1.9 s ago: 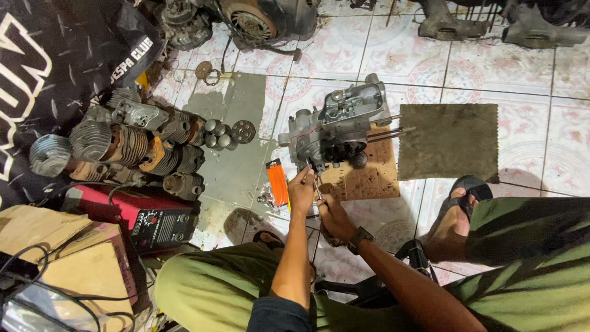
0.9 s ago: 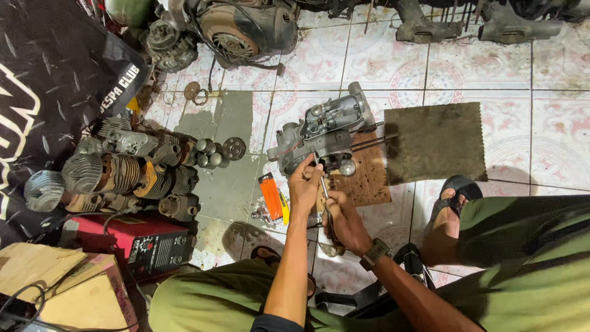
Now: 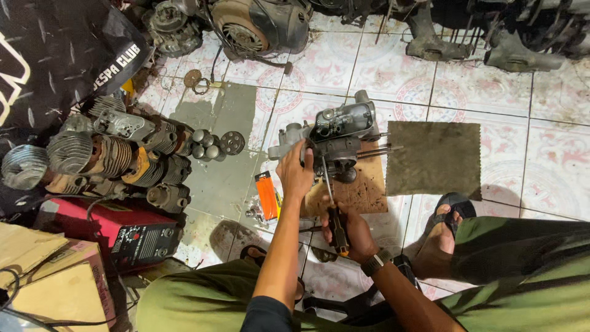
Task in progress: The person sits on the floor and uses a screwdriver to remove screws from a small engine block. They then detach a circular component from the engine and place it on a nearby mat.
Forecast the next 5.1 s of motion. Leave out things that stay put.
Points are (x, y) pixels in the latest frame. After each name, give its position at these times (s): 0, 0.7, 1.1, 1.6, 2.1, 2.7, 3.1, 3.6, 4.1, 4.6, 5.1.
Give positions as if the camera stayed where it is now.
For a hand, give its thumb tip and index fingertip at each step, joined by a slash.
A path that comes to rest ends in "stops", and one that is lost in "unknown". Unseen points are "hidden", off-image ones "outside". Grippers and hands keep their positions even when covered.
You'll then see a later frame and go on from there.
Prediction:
long screwdriver: (333, 207) (319, 192) (310, 197) (300, 201) (308, 205) (335, 210) (350, 228) stops
stubby yellow and black screwdriver: hidden hidden hidden hidden (330, 235) (330, 235) (330, 217) (329, 188) (325, 180) (323, 178) hidden
left hand: (309, 149)/(304, 140) (309, 151)/(305, 142) (310, 151)/(304, 141) (308, 149)/(305, 141) (307, 149)/(303, 141) (308, 151)/(303, 141) (309, 147)/(304, 139) (306, 148)/(302, 139) (307, 146)/(302, 139) (296, 157)/(293, 146) (294, 164)/(303, 160)
right hand: (339, 197)/(319, 214) (336, 200)/(322, 194) (334, 197)/(316, 204) (328, 202)/(327, 195) (333, 211)/(329, 216) (354, 228)/(353, 216) (331, 231)/(336, 223) (327, 195)/(326, 195) (326, 170)/(319, 174) (322, 175)/(318, 186) (321, 180)/(319, 181)

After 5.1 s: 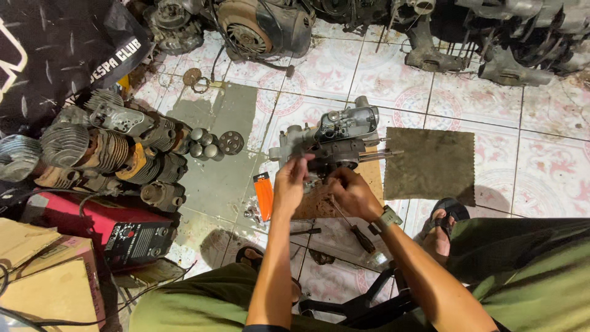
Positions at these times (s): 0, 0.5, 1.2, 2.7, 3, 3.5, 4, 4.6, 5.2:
grey engine block: (333, 142) (333, 142) (333, 142) (333, 142) (333, 142) (333, 144) (326, 149) stops
left hand: (304, 164)/(312, 161) (318, 179)/(322, 174) (318, 180)/(320, 176) (326, 187)/(326, 182) (323, 181)/(326, 176) (320, 150)/(313, 142) stops
right hand: (330, 181)/(327, 182) (333, 181)/(333, 177) (329, 191)/(329, 189) (324, 190)/(325, 198) (329, 197)/(328, 201) (345, 180)/(342, 195) (345, 177)/(339, 183) stops

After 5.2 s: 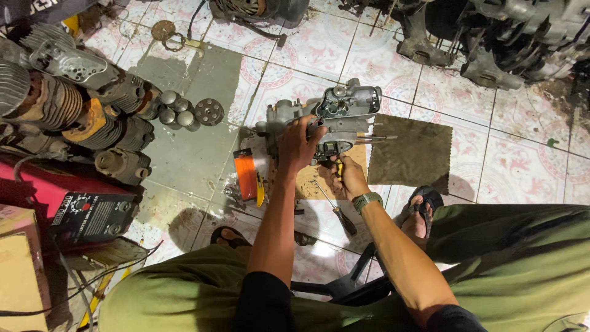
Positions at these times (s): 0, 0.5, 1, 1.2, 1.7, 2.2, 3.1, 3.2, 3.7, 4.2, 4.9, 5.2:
left hand: (324, 127)/(314, 118) (324, 130)/(311, 129) (320, 126)/(308, 133) (321, 127)/(310, 131) stops
right hand: (342, 156)/(331, 160) (341, 155)/(334, 164) (340, 157)/(341, 161) (339, 156)/(339, 160) (335, 161)/(342, 163) (332, 163)/(339, 166) (332, 160)/(334, 166) (338, 159)/(329, 170) (330, 160)/(330, 166) stops

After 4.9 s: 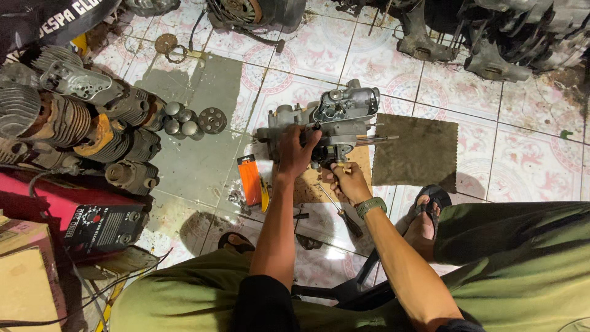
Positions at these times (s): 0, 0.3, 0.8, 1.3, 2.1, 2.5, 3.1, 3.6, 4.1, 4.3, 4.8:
stubby yellow and black screwdriver: (339, 167) (337, 168) (335, 170) (337, 174) (314, 179) (309, 177) (312, 178) (312, 172) (312, 178) stops
left hand: (315, 129)/(307, 131) (316, 129)/(308, 132) (307, 130)/(307, 129) (310, 133)/(306, 129) (304, 132)/(302, 123) stops
right hand: (332, 164)/(337, 168) (333, 165)/(335, 169) (332, 165)/(335, 170) (330, 168)/(328, 173) (312, 176)/(312, 180) (307, 172)/(306, 177) (315, 168)/(308, 175) (310, 167)/(313, 171) (312, 169)/(306, 177) (311, 171)/(307, 179) (307, 172)/(309, 180)

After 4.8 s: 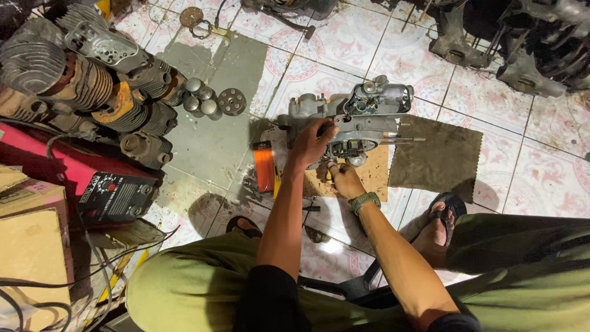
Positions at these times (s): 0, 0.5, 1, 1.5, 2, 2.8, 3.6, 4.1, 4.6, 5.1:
left hand: (334, 124)/(329, 118) (335, 125)/(330, 117) (289, 146)/(285, 149) (330, 152)/(326, 155) (330, 154)/(327, 155) (336, 161)/(330, 160) (331, 155)/(329, 156) stops

